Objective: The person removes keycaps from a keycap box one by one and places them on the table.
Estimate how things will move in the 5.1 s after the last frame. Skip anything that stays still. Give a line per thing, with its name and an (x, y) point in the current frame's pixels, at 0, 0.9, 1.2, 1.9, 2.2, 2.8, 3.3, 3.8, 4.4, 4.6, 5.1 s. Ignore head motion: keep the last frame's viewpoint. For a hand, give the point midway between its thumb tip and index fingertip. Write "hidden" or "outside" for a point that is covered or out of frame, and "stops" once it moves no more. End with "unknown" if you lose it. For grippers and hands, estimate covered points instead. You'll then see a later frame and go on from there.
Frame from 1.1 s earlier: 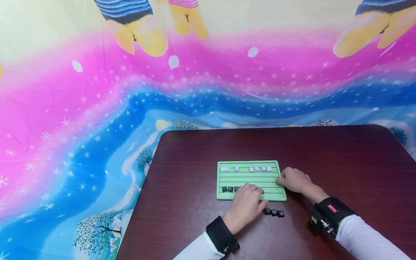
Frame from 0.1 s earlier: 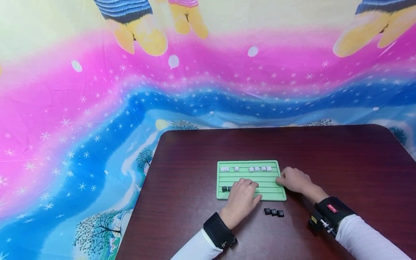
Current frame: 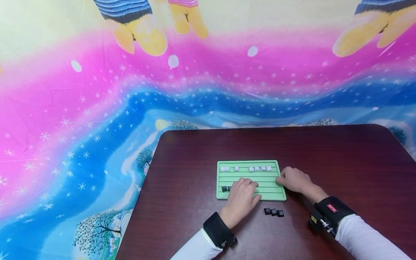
black keycap: hidden (251, 189) (251, 189) (250, 189) (251, 189) (253, 189) (254, 190) (255, 193) (257, 198) (258, 199) (259, 203)
left hand: (262, 191) (256, 189) (254, 190) (252, 190) (252, 190) (256, 189) (257, 190) (258, 194) (260, 200) (260, 201) (262, 205)

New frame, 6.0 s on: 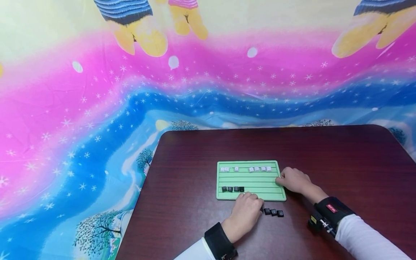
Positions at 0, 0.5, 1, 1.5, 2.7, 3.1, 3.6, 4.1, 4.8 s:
left hand: (264, 210) (264, 212) (264, 214) (265, 214) (264, 207) (263, 203) (261, 199) (259, 194) (252, 188)

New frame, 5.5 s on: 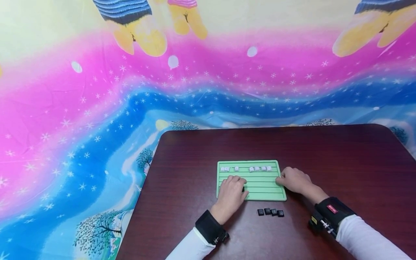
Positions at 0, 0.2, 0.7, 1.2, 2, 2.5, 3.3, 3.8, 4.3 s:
black keycap: (243, 189) (243, 189) (243, 189) (243, 189) (243, 189) (244, 188) (246, 188) (247, 190) (251, 194)
left hand: (249, 187) (248, 188) (247, 189) (246, 189) (245, 190) (246, 188) (251, 189) (251, 191) (254, 196)

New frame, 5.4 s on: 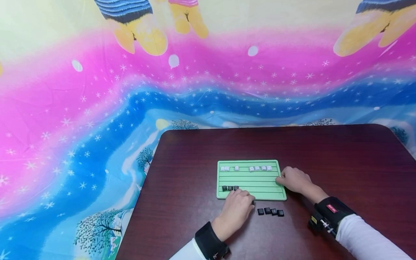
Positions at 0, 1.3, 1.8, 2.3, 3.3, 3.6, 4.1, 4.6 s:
black keycap: (253, 203) (256, 212) stops
left hand: (257, 206) (259, 216) (258, 216) (259, 216) (255, 201) (253, 198) (250, 193) (246, 189)

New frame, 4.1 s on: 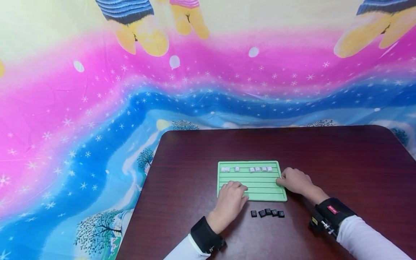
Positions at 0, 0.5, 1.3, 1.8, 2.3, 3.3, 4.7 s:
left hand: (250, 194) (246, 190) (242, 188) (241, 189) (241, 190) (240, 189) (244, 193)

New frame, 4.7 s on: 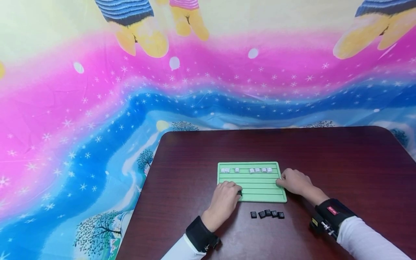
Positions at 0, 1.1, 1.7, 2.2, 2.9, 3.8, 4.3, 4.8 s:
black keycap: (240, 193) (244, 203) (246, 206) (247, 212) stops
left hand: (244, 194) (247, 204) (249, 209) (250, 213) (250, 214) (251, 214) (248, 204) (246, 198)

